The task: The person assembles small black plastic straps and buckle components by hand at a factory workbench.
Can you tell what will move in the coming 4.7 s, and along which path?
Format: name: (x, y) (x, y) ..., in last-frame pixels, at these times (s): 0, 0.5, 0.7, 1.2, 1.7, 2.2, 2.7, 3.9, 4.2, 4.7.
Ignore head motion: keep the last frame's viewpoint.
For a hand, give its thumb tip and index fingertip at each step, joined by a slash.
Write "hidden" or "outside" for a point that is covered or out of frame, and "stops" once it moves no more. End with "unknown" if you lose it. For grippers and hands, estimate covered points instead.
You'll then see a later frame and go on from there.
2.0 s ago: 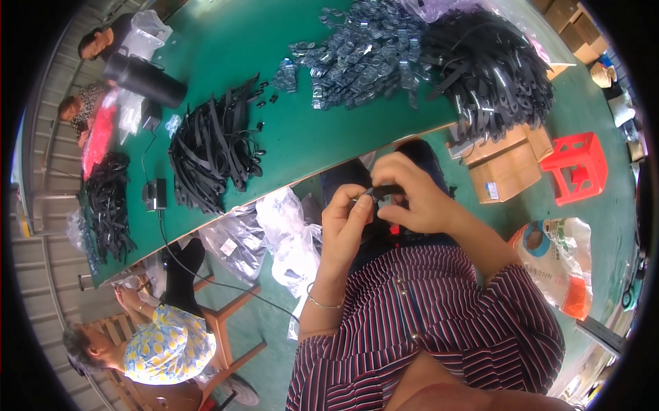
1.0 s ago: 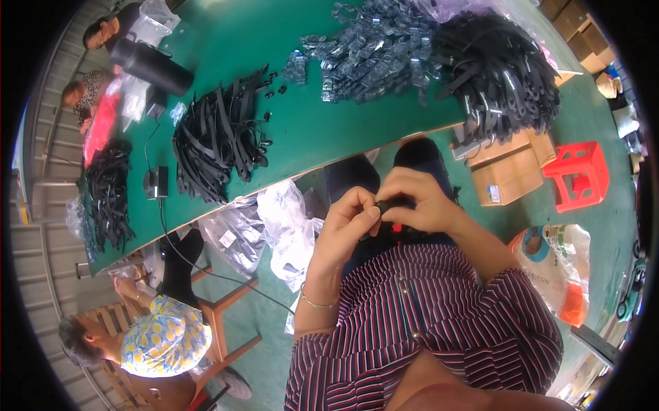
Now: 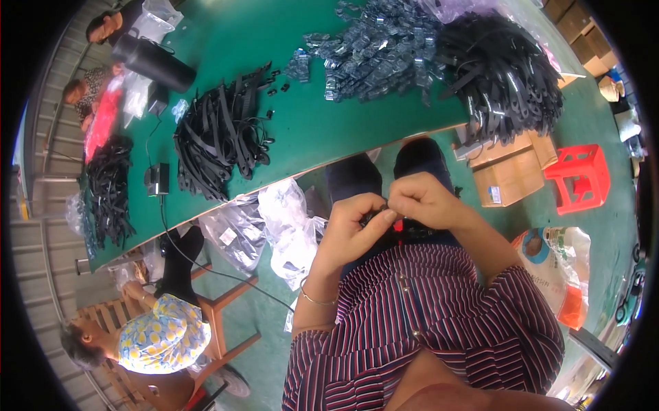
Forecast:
black strap with buckle: (385, 210) (388, 216) (392, 208) (392, 205) (395, 221) stops
black plastic strap: hidden hidden hidden hidden hidden hidden (511, 26) (412, 128) (424, 117) (420, 118)
black plastic strap: hidden hidden hidden hidden hidden hidden (210, 131) (399, 105) (420, 130) (401, 130)
left hand: (389, 215)/(381, 216) (377, 218)/(384, 228) (383, 210)/(391, 220) (383, 212)/(392, 216) (360, 247)/(364, 230) (355, 247)/(358, 230) (228, 130)/(221, 131) (338, 114)/(333, 109) (336, 91)/(318, 81) (322, 110)/(315, 106)
right hand: (392, 205)/(402, 213) (400, 214)/(408, 219) (393, 215)/(394, 202) (400, 215)/(396, 196) (433, 224)/(431, 212) (489, 72)/(493, 63) (516, 8)/(503, 9) (410, 108)/(391, 110) (428, 122)/(405, 125) (410, 140)/(386, 144)

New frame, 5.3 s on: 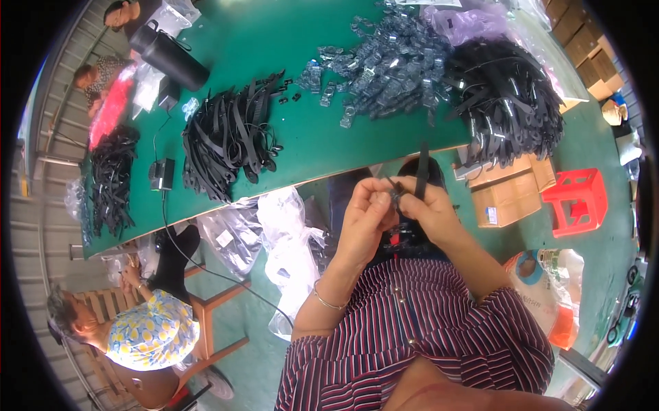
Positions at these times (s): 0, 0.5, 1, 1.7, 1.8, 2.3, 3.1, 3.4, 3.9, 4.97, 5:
black plastic strap: (422, 173) (420, 188) (399, 228) (389, 213) (391, 223) (403, 229) (406, 237) (406, 202) (427, 214) (425, 187) (424, 187)
black plastic strap: (396, 190) (388, 203) (393, 205) (388, 204) (388, 204) (393, 213) (391, 220) (382, 223) (391, 237) (385, 225) (384, 227)
small translucent gray buckle: (393, 197) (372, 200) (378, 203) (371, 212) (371, 214) hidden hidden (369, 227) hidden (376, 218) (370, 215)
left hand: (380, 192)/(388, 190) (357, 197)/(375, 204) (361, 200)/(379, 204) (384, 210)/(380, 208) (385, 211)/(379, 207) (382, 216)/(384, 212) (385, 222)/(386, 223) (390, 230)/(383, 224) (374, 236)/(381, 244) (375, 223)/(378, 219) (372, 221)/(376, 216)
right hand: (402, 197)/(387, 182) (396, 213)/(385, 193) (395, 212)/(383, 191) (396, 213)/(398, 200) (399, 212)/(402, 203) (390, 229)/(390, 209) (389, 226)/(386, 210) (393, 217)/(401, 225) (405, 232)/(410, 244) (391, 224)/(389, 207) (391, 223)/(389, 205)

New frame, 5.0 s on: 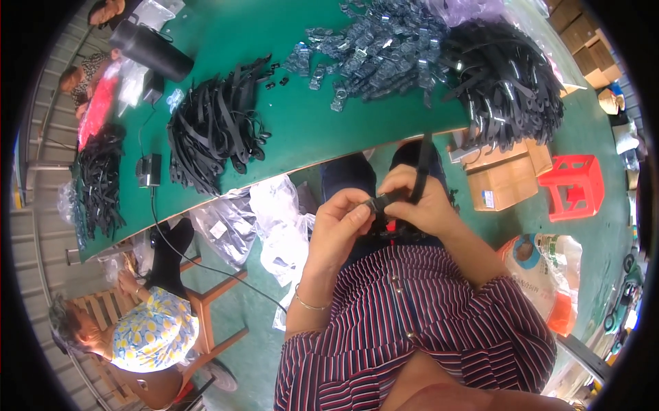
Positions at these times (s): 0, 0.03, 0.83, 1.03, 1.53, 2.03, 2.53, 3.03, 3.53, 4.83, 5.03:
black plastic strap: (422, 173) (422, 172) (392, 186) (385, 199) (382, 206) (384, 205) (391, 206) (389, 206) (388, 203) (387, 214) (390, 227)
small translucent gray buckle: (371, 206) (365, 203) (365, 195) (368, 198) (369, 204) (373, 206) (376, 206) (371, 211) (371, 210) (371, 223) (372, 218)
left hand: (370, 212)/(374, 207) (367, 209)/(371, 204) (347, 191)/(373, 200) (350, 190)/(370, 204) (355, 196)/(371, 206) (357, 198)/(372, 208) (373, 210)/(374, 207) (366, 209)/(368, 210) (367, 212)/(370, 204) (388, 228)/(384, 227) (376, 227)/(383, 231)
right hand: (387, 212)/(384, 194) (387, 211)/(385, 192) (402, 193)/(393, 192) (394, 197)/(389, 207) (387, 203)/(385, 213) (389, 200)/(382, 207) (400, 210)/(402, 206) (383, 218)/(378, 202) (383, 217)/(379, 200) (393, 218)/(402, 227) (402, 219)/(409, 236)

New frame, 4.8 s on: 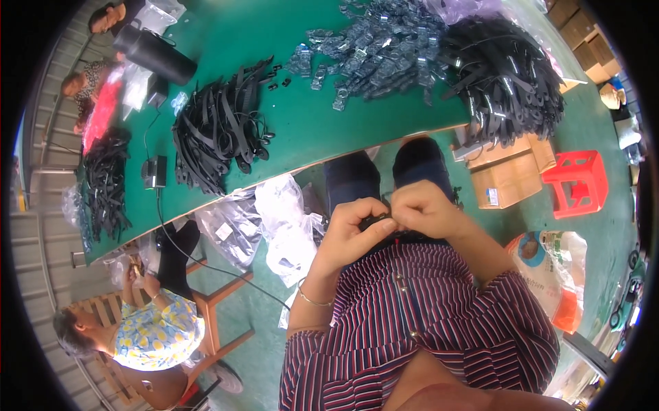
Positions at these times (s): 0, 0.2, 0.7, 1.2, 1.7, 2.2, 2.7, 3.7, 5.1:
black plastic strap: (389, 212) (393, 223) (399, 189) (431, 221) (431, 221) hidden hidden hidden hidden
black plastic strap: hidden hidden (354, 213) (366, 237) (364, 235) hidden hidden hidden hidden
small translucent gray buckle: (373, 220) (373, 215) (375, 201) (401, 230) hidden hidden hidden hidden hidden
black plastic strap: hidden hidden hidden hidden hidden (492, 38) (497, 38) (333, 81) (414, 152)
black plastic strap: hidden hidden hidden hidden hidden (222, 130) (222, 109) (298, 123) (376, 160)
left hand: (390, 224)/(387, 224) (378, 223)/(385, 228) (373, 209)/(377, 192) (351, 256)/(354, 236) (345, 243)/(346, 224) (233, 136)/(225, 134) (231, 115)/(226, 115) (288, 131)/(284, 123) (338, 160)/(351, 162)
right hand: (395, 214)/(404, 223) (403, 215)/(411, 232) (411, 198)/(416, 184) (445, 208)/(446, 197) (484, 54)/(490, 49) (494, 29)/(492, 30) (514, 34)/(485, 15) (328, 81)/(310, 88) (397, 162)/(383, 154)

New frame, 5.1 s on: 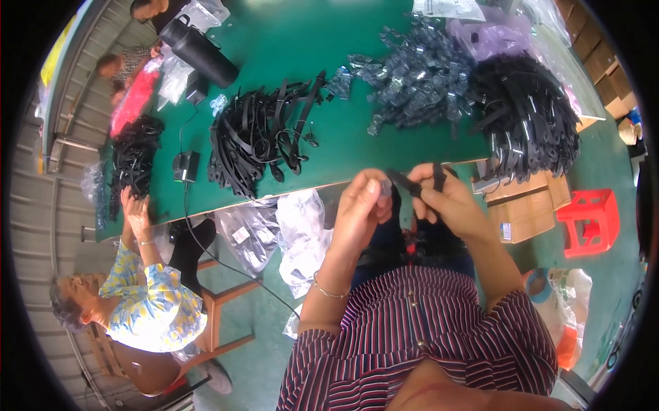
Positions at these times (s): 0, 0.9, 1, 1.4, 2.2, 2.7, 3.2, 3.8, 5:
black plastic strap: (439, 179) (429, 185) (429, 185) (430, 185) (410, 228) (427, 182) (425, 194) (419, 201) (414, 221)
black plastic strap: (405, 183) (401, 214) (401, 214) (400, 215) (401, 210) (404, 213) (402, 219) (398, 223) (403, 246)
small translucent gray buckle: (385, 189) (383, 209) (383, 209) (383, 211) (381, 210) (389, 213) (387, 217) (385, 221) hidden
left hand: (371, 179)/(382, 182) (365, 198)/(386, 209) (365, 198)/(386, 210) (367, 201)/(385, 211) (391, 207)/(387, 207) (388, 211)/(393, 208) (390, 220)/(390, 223) (396, 222)/(388, 212) (394, 245)/(392, 252)
right hand: (423, 187)/(411, 179) (416, 211)/(405, 208) (416, 212)/(405, 208) (415, 210)/(403, 207) (407, 212)/(411, 205) (409, 212)/(407, 208) (405, 226)/(401, 214) (411, 211)/(414, 219) (415, 236)/(422, 246)

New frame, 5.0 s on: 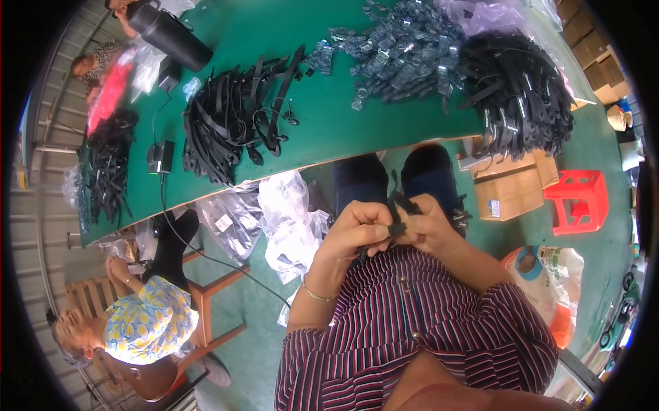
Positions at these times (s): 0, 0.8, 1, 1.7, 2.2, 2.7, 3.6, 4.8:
black plastic strap: (395, 230) (398, 206) (399, 207) (375, 222) (376, 225) (376, 227) hidden hidden
small translucent gray buckle: hidden (386, 207) (385, 208) (367, 185) (376, 194) (382, 201) (384, 207) hidden
left hand: (385, 230)/(384, 237) (385, 206)/(390, 214) (384, 205)/(390, 211) (377, 193)/(377, 196) (364, 193)/(379, 212) (369, 196)/(386, 220) (379, 206)/(382, 205) (384, 209)/(388, 210)
right hand: (407, 219)/(416, 230) (399, 218)/(398, 200) (400, 219)/(399, 199) (402, 200)/(392, 182) (401, 202)/(401, 191) (397, 201)/(397, 191) (393, 214)/(390, 200) (390, 221)/(387, 203)

